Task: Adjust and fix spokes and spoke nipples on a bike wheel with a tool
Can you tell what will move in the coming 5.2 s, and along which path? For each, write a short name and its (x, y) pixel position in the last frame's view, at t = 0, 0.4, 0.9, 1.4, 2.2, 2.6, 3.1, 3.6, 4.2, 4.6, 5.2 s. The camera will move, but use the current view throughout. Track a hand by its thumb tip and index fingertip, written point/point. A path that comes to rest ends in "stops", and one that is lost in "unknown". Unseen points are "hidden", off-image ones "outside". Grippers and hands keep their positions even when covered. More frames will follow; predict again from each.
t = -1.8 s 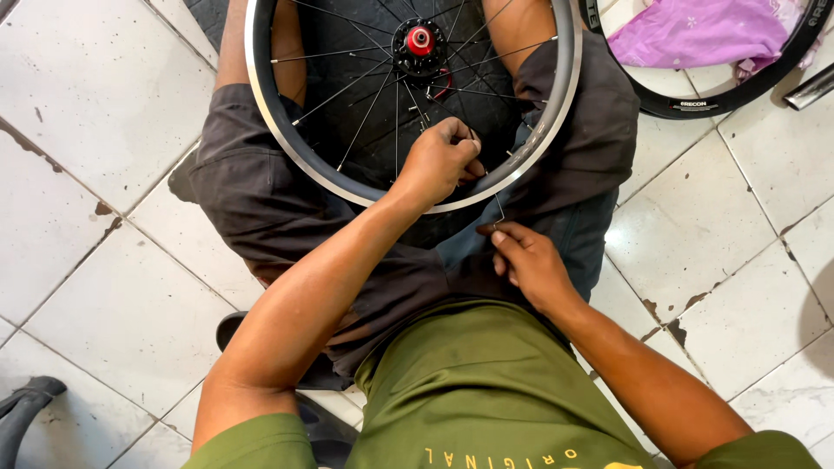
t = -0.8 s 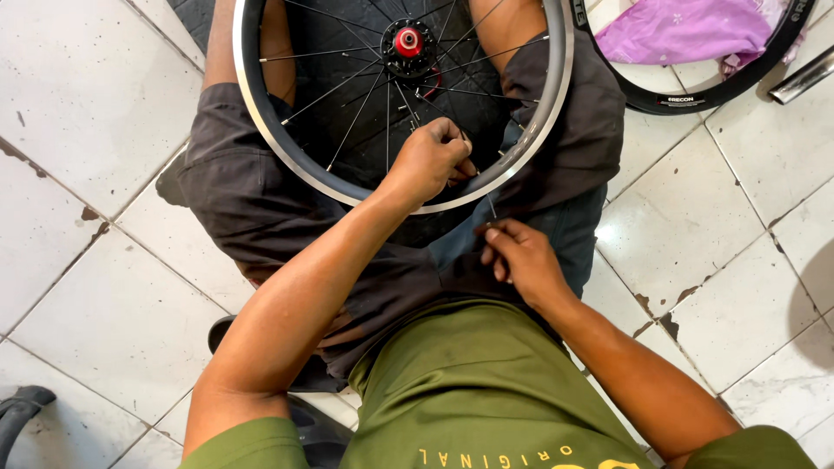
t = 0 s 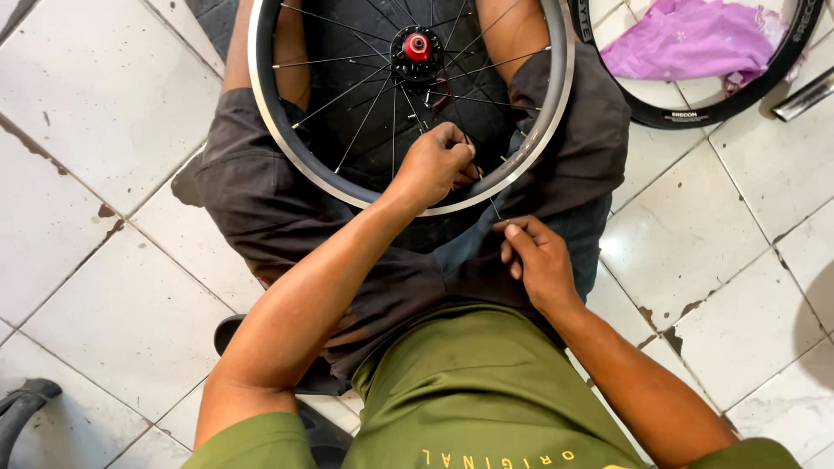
spoked bike wheel with red hub: (412, 56) (411, 44) (417, 58) (419, 59) (420, 62) (420, 59) (421, 59) (417, 68) (428, 86) stops
bent wire nipple driver: (506, 228) (504, 226) (505, 230) (506, 231) (499, 234) (500, 232) (498, 241) (500, 243) (538, 192) (501, 96) (501, 120)
left hand: (473, 151)/(475, 151) (474, 142)/(475, 142) (478, 153)/(479, 153) (478, 151)/(477, 151) (478, 163)/(480, 165) (485, 173)/(476, 180) (482, 170)/(472, 181) (470, 174)/(459, 185) (458, 207)/(442, 204) (415, 143)/(411, 143) (392, 99)/(416, 103)
right hand: (510, 230)/(496, 229) (500, 227)/(490, 228) (505, 229)/(500, 229) (503, 232)/(498, 234) (497, 236)/(490, 237) (496, 233)/(491, 232) (491, 235)/(485, 236) (496, 251)/(493, 264) (540, 189)/(517, 193) (493, 98)/(471, 89) (488, 113)/(464, 109)

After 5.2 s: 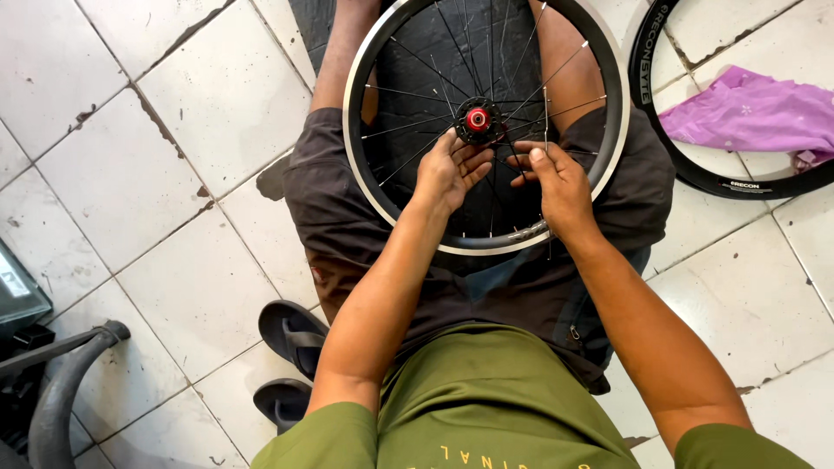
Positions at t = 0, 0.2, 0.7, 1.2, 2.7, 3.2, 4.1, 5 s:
bent wire nipple driver: (546, 156) (547, 156) (550, 158) (556, 152) (482, 171) (481, 178) (527, 146) (516, 144)
left hand: (453, 130)/(474, 137) (454, 130)/(474, 134) (457, 143)/(471, 142) (409, 172)/(430, 167) (415, 159)/(408, 159) (462, 166)/(464, 155) (456, 171)/(464, 174) (445, 172)/(445, 165)
right hand: (535, 148)/(514, 143) (535, 150)/(516, 145) (539, 147)/(520, 141) (544, 142)/(527, 136) (471, 170)/(460, 171) (470, 177)/(463, 168) (521, 120)/(502, 117) (501, 115)/(489, 130)

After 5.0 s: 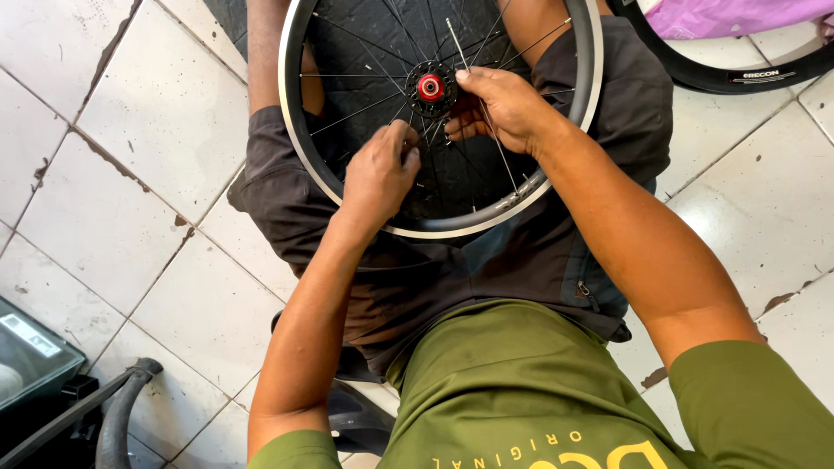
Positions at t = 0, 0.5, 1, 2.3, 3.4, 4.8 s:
left hand: (410, 153)/(408, 146) (394, 126)/(391, 139) (410, 127)/(401, 121) (426, 168)/(422, 161) (414, 166)/(405, 168) (445, 177)/(433, 183)
right hand: (456, 74)/(447, 93) (458, 76)/(446, 96) (456, 75)/(445, 96) (457, 73)/(449, 83) (452, 102)/(456, 89) (456, 82)/(453, 93)

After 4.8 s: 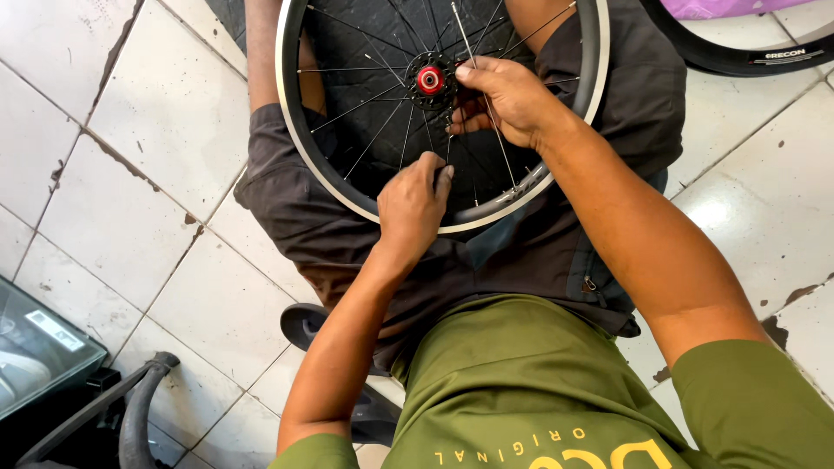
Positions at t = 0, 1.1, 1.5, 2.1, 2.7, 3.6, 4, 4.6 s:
spoked bike wheel with red hub: (438, 78) (440, 76) (441, 77) (434, 83) (412, 38) (399, 19) (415, 22) (409, 18)
bent wire nipple driver: (483, 94) (489, 86) (490, 87) (587, 157) (588, 59) outside (500, 222) (473, 171)
left hand: (447, 170)/(435, 175) (418, 185)/(415, 185) (422, 191)/(416, 197) (432, 201)/(425, 199) (463, 154)/(458, 156) (474, 128)/(468, 138) (483, 129)/(477, 135) (481, 132)/(475, 129)
right hand: (456, 70)/(454, 82) (462, 67)/(453, 82) (467, 65)/(456, 77) (570, 159)/(580, 153) (567, 52)/(581, 22) (407, 25)/outside (501, 203)/(486, 202) (412, 173)/(421, 179)

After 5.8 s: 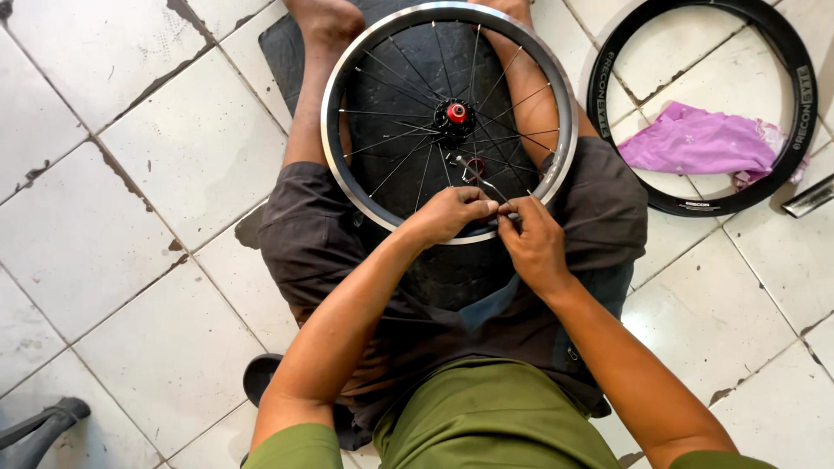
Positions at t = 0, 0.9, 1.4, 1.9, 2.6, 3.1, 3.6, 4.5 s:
spoked bike wheel with red hub: (451, 121) (453, 120) (454, 119) (453, 120) (452, 121) (454, 122) (454, 121) (438, 133)
bent wire nipple driver: (508, 207) (545, 247) (545, 247) (539, 254) (511, 274) (504, 272) (531, 305) (582, 234)
left hand: (496, 207)/(493, 215) (492, 206)/(494, 212) (494, 205)/(495, 212) (492, 209)/(492, 213) (489, 209)/(489, 215) (489, 207)/(487, 215) (479, 208)/(481, 201) (505, 215)/(505, 214)
right hand: (502, 216)/(502, 210) (553, 262)/(542, 244) (550, 259)/(540, 242) (549, 263)/(538, 247) (517, 278)/(506, 278) (509, 273)/(495, 269) (534, 306)/(518, 295) (585, 243)/(571, 238)

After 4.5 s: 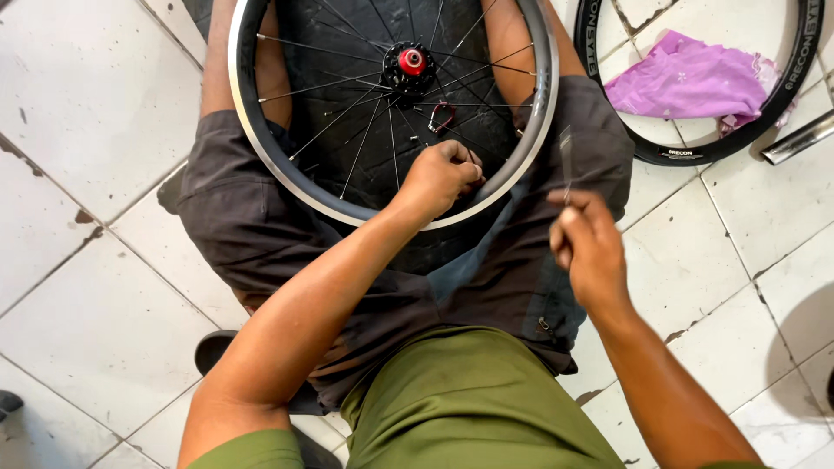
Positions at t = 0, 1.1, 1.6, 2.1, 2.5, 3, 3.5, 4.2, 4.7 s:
bent wire nipple driver: (566, 199) (520, 244) (520, 242) (523, 239) (522, 242) (523, 246) (516, 237) stops
right hand: (568, 211)/(552, 203) (523, 248)/(508, 244) (528, 244)/(511, 241) (529, 238)/(514, 236) (524, 249)/(510, 245) (525, 250)/(507, 244) (518, 239)/(501, 235) (529, 232)/(513, 227) (509, 234)/(496, 237)

